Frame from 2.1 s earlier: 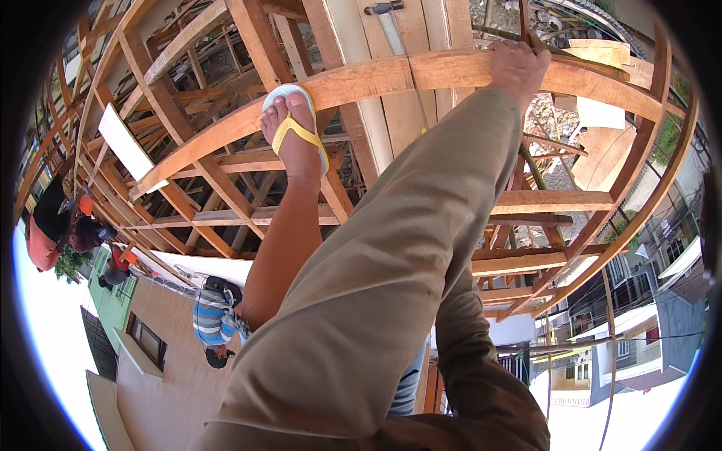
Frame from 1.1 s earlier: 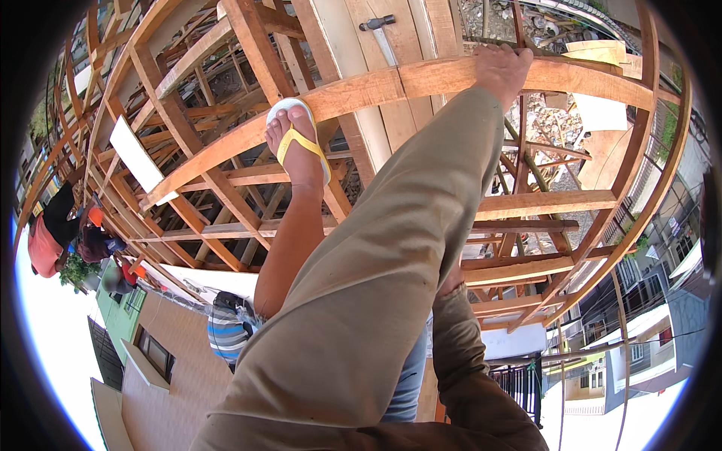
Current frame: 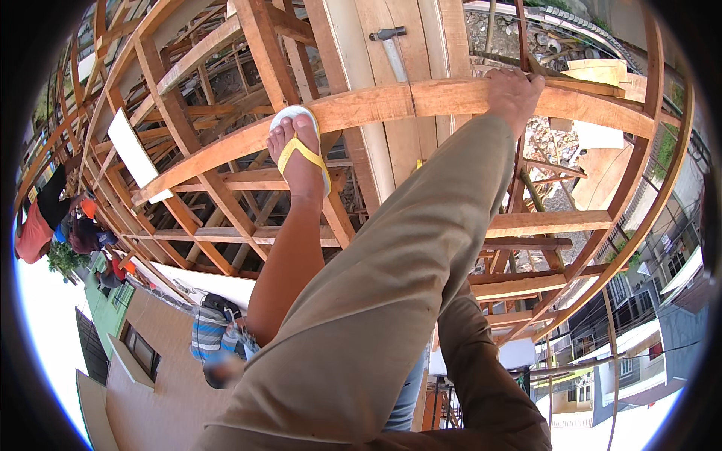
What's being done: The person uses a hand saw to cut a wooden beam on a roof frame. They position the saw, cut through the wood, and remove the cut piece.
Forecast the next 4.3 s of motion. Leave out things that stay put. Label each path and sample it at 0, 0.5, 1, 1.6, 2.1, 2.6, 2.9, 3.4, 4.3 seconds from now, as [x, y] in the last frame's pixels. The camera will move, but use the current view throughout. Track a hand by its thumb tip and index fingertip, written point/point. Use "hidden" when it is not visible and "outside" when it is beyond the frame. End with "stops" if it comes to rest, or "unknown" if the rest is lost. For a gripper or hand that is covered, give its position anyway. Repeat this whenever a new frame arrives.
hand saw with yellow and black handle: [417, 147] [428, 128] [435, 297] [421, 125] [425, 136] [422, 136] [427, 135] [455, 244] [420, 154]
short wooden beam piece: [541, 99] [551, 104] [540, 101] [545, 102] [545, 103] [535, 102] [544, 105] [576, 100] [84, 223]
left hand: [522, 95]/[529, 80] [517, 101]/[526, 85] [517, 93]/[522, 84] [519, 97]/[525, 88] [515, 100]/[523, 84] [510, 106]/[519, 89] [512, 106]/[523, 87] [532, 113]/[532, 77] [286, 358]/[214, 308]
right hand: [427, 229]/[433, 215] [413, 261]/[422, 248] [420, 283]/[429, 268] [416, 239]/[421, 224] [423, 262]/[429, 247] [416, 259]/[430, 240] [410, 229]/[417, 215] [435, 286]/[444, 281] [415, 217]/[423, 197]

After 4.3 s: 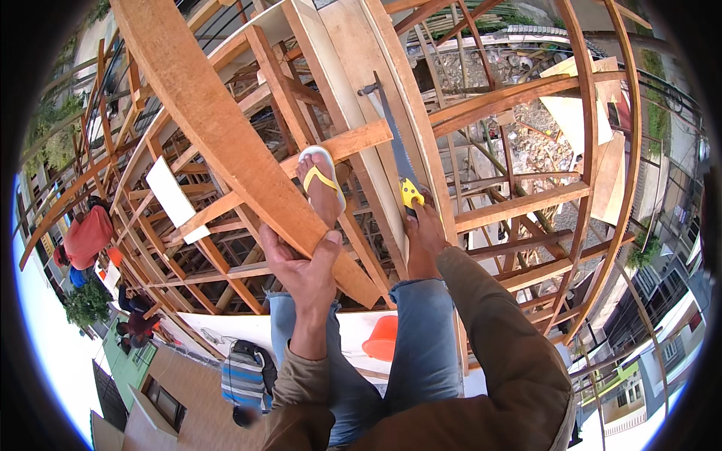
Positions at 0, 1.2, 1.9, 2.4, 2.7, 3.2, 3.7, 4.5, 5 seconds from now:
hand saw with yellow and black handle: [402, 160] [364, 103] stops
hammer with white handle: [376, 103] [376, 103] [396, 130] [406, 190] [379, 145] [402, 123] [492, 262] [518, 345] [482, 366]
short wooden beam piece: [231, 147] [226, 171] [307, 142] [297, 146] [295, 147] [321, 120] [309, 35] [131, 219] [174, 246]
left hand: [326, 230]/[287, 207] [327, 255]/[284, 237] [352, 243]/[320, 214] [340, 206]/[317, 188] [339, 199]/[318, 180] [363, 187]/[337, 161] [370, 189]/[339, 146] [175, 320]/[157, 300] [246, 355]/[244, 351]
right hand: [413, 216]/[415, 199] [390, 142]/[397, 131] [402, 161]/[408, 154] [408, 227]/[408, 216] [382, 187]/[382, 176] [393, 174]/[395, 162] [465, 270]/[467, 274] [488, 334]/[490, 331] [455, 356]/[458, 356]

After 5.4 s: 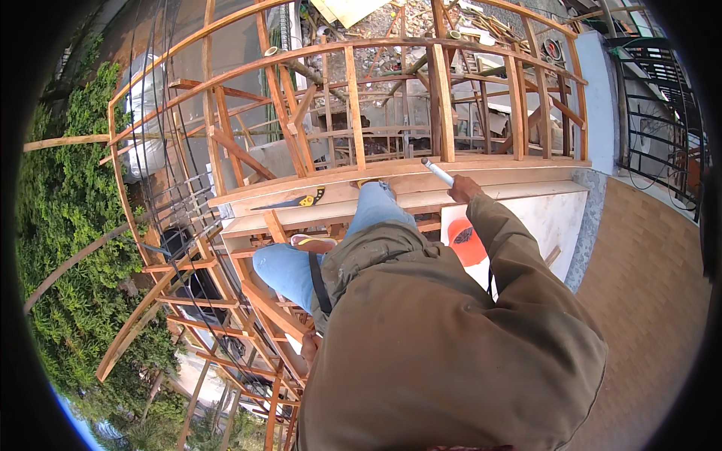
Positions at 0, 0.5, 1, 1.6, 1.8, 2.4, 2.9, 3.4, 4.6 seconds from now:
hammer with white handle: [441, 174] [439, 204] [432, 204] [451, 201] [449, 191] [425, 153] [427, 153] [407, 146] [301, 204]
short wooden beam piece: [276, 312] [249, 290] [234, 276] [269, 305] [296, 321] [339, 323] [343, 301] [340, 286] [260, 259]
left hand: [314, 334]/[318, 335] [281, 305]/[284, 306] [271, 289]/[273, 289] [304, 318]/[305, 316] [329, 331]/[332, 327] [372, 331]/[376, 327] [373, 307]/[376, 301] [378, 299]/[377, 296] [282, 286]/[283, 286]
right hand: [449, 192]/[455, 185] [449, 221]/[454, 216] [436, 222]/[440, 218] [459, 215]/[466, 209] [462, 203]/[466, 197] [441, 163]/[444, 158] [441, 163]/[446, 155] [423, 157]/[429, 149] [315, 217]/[314, 202]

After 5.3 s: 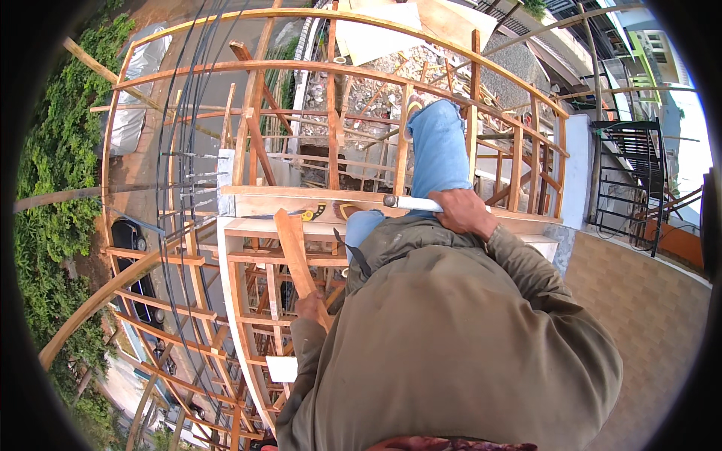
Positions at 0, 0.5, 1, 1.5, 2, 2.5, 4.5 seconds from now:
hammer with white handle: [416, 204] [418, 170] [452, 159] [467, 184] [478, 166] stops
short wooden beam piece: [298, 265] [294, 239] [326, 145] [331, 118] [327, 128] [328, 130] [318, 128]
left hand: [318, 293]/[317, 298] [315, 268]/[313, 273] [331, 190]/[320, 188] [332, 150]/[332, 148] [330, 149]/[320, 144] [333, 145]/[324, 142] [317, 146]/[310, 140]
right hand: [439, 213]/[433, 198] [434, 181]/[432, 168] [454, 172]/[460, 170] [467, 189]/[475, 190] [476, 176]/[486, 176] [477, 169]/[483, 166] [477, 170]/[488, 168]

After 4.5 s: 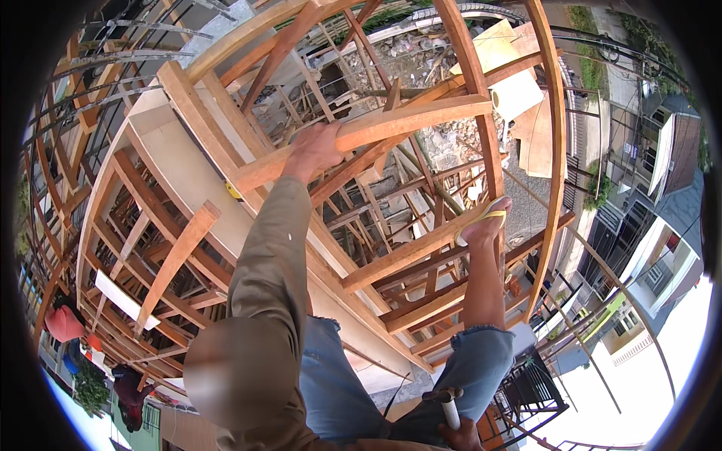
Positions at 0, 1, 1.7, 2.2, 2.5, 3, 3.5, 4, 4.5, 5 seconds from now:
hammer with white handle: [450, 410] [449, 407] [442, 407] [439, 408] [439, 409] [439, 409] [448, 406] [453, 402] [469, 396] [468, 394]
short wooden beam piece: [367, 130] [381, 162] [382, 143] [388, 138] [394, 155] [396, 170] [385, 170] [385, 167] [386, 166] [376, 177]
left hand: [334, 153]/[337, 128] [353, 174]/[353, 159] [354, 173]/[349, 147] [354, 171]/[351, 149] [353, 181]/[353, 158] [356, 192]/[359, 165] [358, 190]/[359, 168] [363, 184]/[364, 166] [372, 179]/[370, 160] [373, 195]/[371, 180]
right hand: [440, 424]/[449, 416] [435, 425]/[443, 429] [433, 425]/[439, 426] [432, 425]/[436, 429] [432, 426]/[436, 431] [432, 425]/[435, 431] [438, 423]/[443, 429] [443, 421]/[449, 426] [458, 416]/[469, 409] [455, 410]/[461, 417]

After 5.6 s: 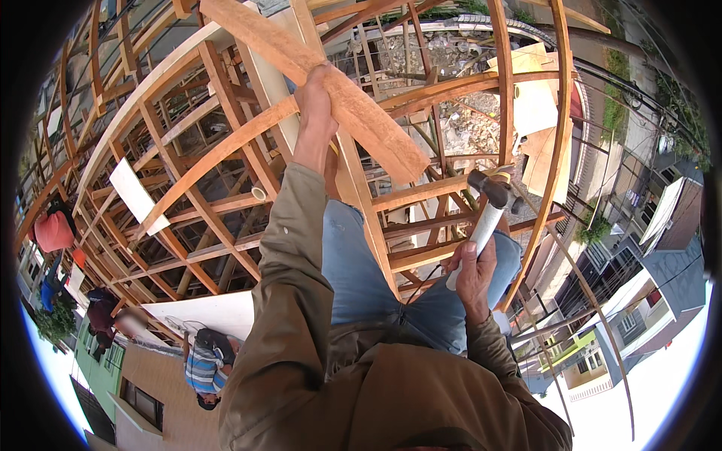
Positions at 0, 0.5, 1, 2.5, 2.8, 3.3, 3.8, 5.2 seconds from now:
hammer with white handle: [485, 225] hidden hidden hidden outside hidden outside [457, 220]
short wooden beam piece: [327, 88] [265, 80] [266, 64] [269, 45] [276, 58] [260, 48] [328, 21] [440, 111]
left hand: [328, 64]/[336, 68] [208, 83]/[240, 57] [200, 54]/[244, 15] [186, 41]/[237, 3] [181, 33]/outside [161, 29]/outside outside [427, 122]/[417, 105]

